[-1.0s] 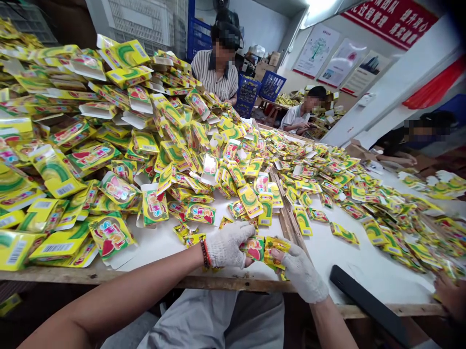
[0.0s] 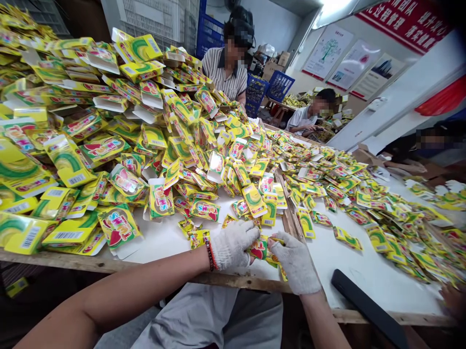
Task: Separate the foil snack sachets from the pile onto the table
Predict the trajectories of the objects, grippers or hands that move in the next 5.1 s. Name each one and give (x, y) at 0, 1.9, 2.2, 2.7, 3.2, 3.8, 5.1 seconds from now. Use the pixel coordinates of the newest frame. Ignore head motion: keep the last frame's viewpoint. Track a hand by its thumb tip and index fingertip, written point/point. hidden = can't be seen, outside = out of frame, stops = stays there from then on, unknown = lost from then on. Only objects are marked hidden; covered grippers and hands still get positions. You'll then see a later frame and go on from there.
yellow foil snack sachet: (275, 254) (258, 249) hidden hidden hidden hidden hidden
heap of yellow snack boxes: (208, 147) (204, 156) (199, 146) (208, 146) (184, 131) (198, 155) (195, 146)
left hand: (252, 258)/(257, 239) (199, 190)/(211, 183) (177, 138)/(180, 130) (201, 193)/(202, 189) (167, 125)/(172, 119) (179, 149)/(179, 146) (222, 215)/(216, 215)

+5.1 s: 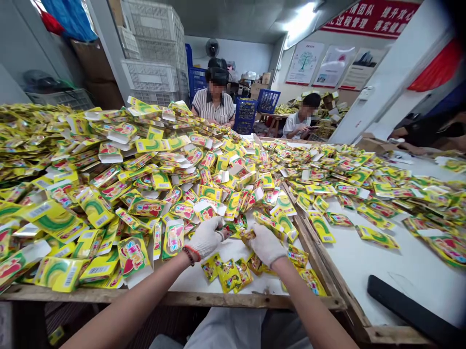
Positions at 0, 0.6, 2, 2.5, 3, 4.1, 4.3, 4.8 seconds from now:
yellow-green snack box: (227, 231) (247, 243) hidden (265, 246) (294, 199) hidden hidden hidden
yellow-green snack box: hidden hidden hidden hidden (269, 232) (259, 227) (255, 232) (273, 240)
left hand: (228, 231)/(223, 232) (252, 250)/(247, 244) (260, 242)/(260, 232) (258, 258)/(260, 236) (253, 210)/(252, 216) (238, 231)/(240, 229) (248, 236)/(251, 230) (264, 232)/(264, 234)

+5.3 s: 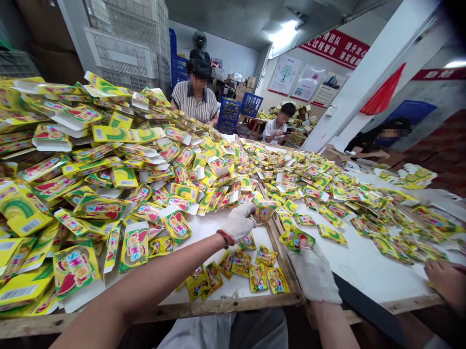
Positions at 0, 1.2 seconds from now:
yellow-green snack box: (263, 211) (239, 243)
left hand: (260, 224)/(263, 220) (219, 255)/(226, 241)
right hand: (296, 240)/(289, 232) (245, 243)/(242, 241)

